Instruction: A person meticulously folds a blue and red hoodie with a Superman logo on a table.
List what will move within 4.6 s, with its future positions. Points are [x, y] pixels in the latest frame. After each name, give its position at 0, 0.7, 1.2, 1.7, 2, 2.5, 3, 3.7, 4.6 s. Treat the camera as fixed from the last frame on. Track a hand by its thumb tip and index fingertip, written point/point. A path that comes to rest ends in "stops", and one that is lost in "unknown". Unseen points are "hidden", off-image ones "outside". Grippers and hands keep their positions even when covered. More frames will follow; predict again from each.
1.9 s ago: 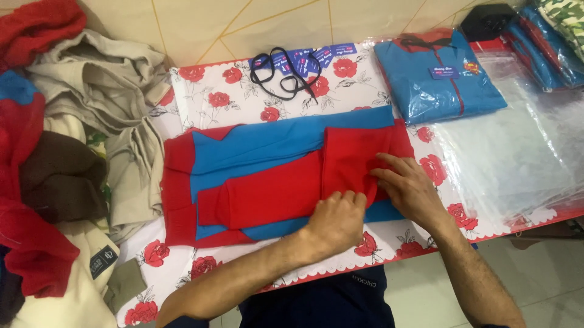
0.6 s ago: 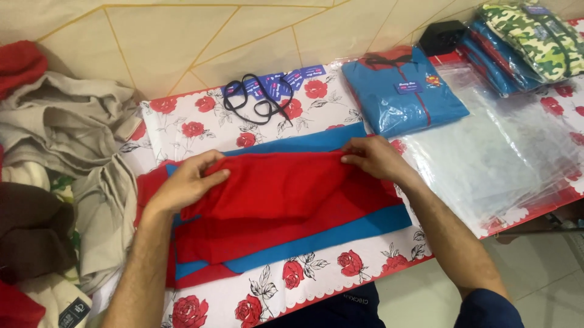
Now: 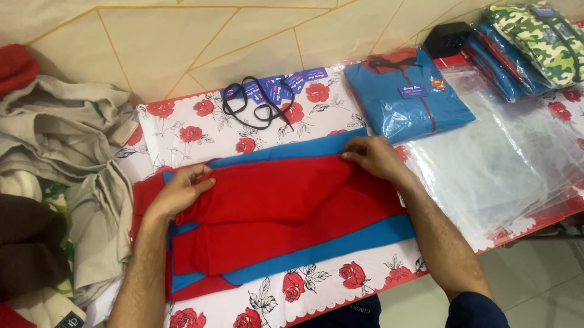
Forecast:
left hand: [216, 185]/[220, 181] [208, 188]/[206, 178] [195, 175]/[187, 185] [183, 183]/[185, 182] [183, 179]/[171, 179] [256, 209]/[245, 179] [250, 203]/[230, 174] [182, 168]/[184, 155] [186, 174]/[181, 159]
right hand: [343, 156]/[339, 151] [361, 153]/[356, 141] [357, 152]/[354, 150] [359, 151]/[356, 149] [355, 149]/[359, 138] [297, 208]/[310, 169] [313, 186]/[329, 153] [349, 134]/[345, 130] [307, 157]/[312, 134]

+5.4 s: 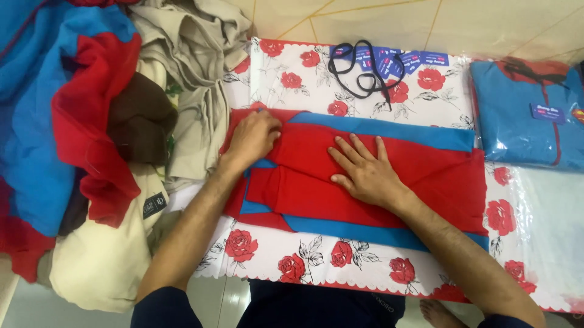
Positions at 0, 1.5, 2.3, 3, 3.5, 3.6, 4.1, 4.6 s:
blue and red Superman hoodie: [356, 178] [344, 177] [344, 177] [353, 180] [357, 178] [354, 176] [354, 176] [358, 182]
left hand: [279, 135]/[281, 128] [317, 160]/[309, 129] [329, 164]/[325, 130] [289, 107]/[290, 105] [290, 109]/[284, 107] [291, 106]/[288, 97] [315, 147]/[310, 126] [233, 156]/[225, 149]
right hand: [330, 178]/[331, 151] [381, 179]/[392, 149] [403, 157]/[422, 132] [460, 132]/[454, 127] [474, 126]/[474, 124] [428, 125]/[452, 110] [346, 160]/[352, 134] [289, 171]/[284, 152]

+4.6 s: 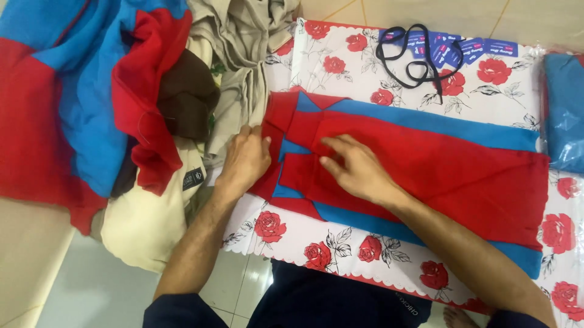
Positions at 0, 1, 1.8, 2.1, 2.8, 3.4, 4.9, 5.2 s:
blue and red Superman hoodie: [397, 178] [415, 183] [375, 162] [405, 163] [419, 178] [412, 177] [386, 161] [389, 164]
left hand: [269, 139]/[262, 132] [317, 157]/[311, 119] [265, 114]/[269, 94] [372, 145]/[381, 102] [444, 197]/[447, 157] [437, 197]/[427, 156] [391, 132]/[386, 105] [377, 167]/[361, 131]
right hand: [324, 160]/[321, 140] [322, 107]/[329, 117] [297, 102]/[296, 96] [439, 118]/[430, 111] [496, 172]/[491, 147] [420, 163]/[415, 137] [397, 109]/[401, 99] [400, 154]/[410, 127]

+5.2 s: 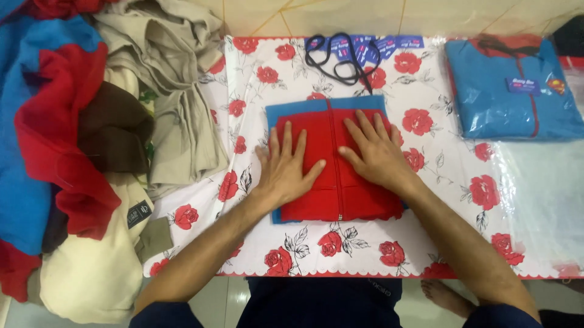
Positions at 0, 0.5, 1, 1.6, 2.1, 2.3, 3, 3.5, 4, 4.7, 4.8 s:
blue and red Superman hoodie: [334, 159] [334, 159] [334, 159] [334, 159] [334, 159] [334, 159] [334, 159] [335, 157] [335, 153] [356, 170] [351, 169]
left hand: [322, 164]/[303, 133] [322, 177]/[309, 144] [324, 213]/[317, 172] [307, 221]/[307, 180] [345, 232]/[345, 185] [353, 227]/[354, 185] [260, 220]/[289, 201] [267, 206]/[287, 198] [276, 183]/[292, 168] [285, 104]/[290, 108] [288, 106]/[291, 111]
right hand: [340, 148]/[346, 122] [344, 173]/[350, 141] [348, 200]/[354, 163] [360, 206]/[372, 171] [360, 160]/[360, 133] [338, 131]/[339, 111] [415, 203]/[391, 185] [400, 214]/[386, 194] [401, 186]/[399, 175] [444, 101]/[450, 83] [426, 99]/[428, 87]

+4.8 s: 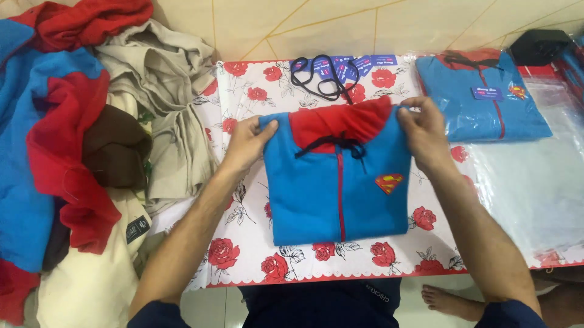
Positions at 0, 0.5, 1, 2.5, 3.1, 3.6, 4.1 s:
left hand: [277, 121]/[280, 125] [272, 123]/[272, 127] [268, 118]/[268, 116] [327, 158]/[309, 129] [333, 187]/[317, 153] [332, 204]/[318, 167] [341, 223]/[334, 185]
right hand: [398, 108]/[399, 98] [377, 121]/[379, 113] [379, 118]/[379, 113] [338, 145]/[349, 124] [334, 176]/[346, 144] [338, 196]/[344, 166] [346, 191]/[350, 162]

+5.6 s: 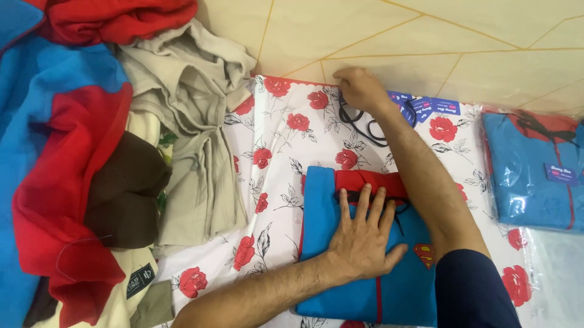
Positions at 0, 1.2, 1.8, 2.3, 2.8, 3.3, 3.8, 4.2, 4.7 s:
left hand: [407, 246]/[394, 201] [426, 324]/[421, 272] outside/[432, 296] [393, 306]/[391, 253] [390, 303]/[393, 250] [389, 295]/[393, 247] stops
right hand: [346, 80]/[335, 76] [358, 215]/[345, 207] [330, 172]/[327, 161] [313, 158]/[312, 162] [309, 145]/[314, 153] [332, 84]/[320, 84] [337, 80]/[329, 82] [336, 89]/[324, 87] [340, 92]/[322, 81]

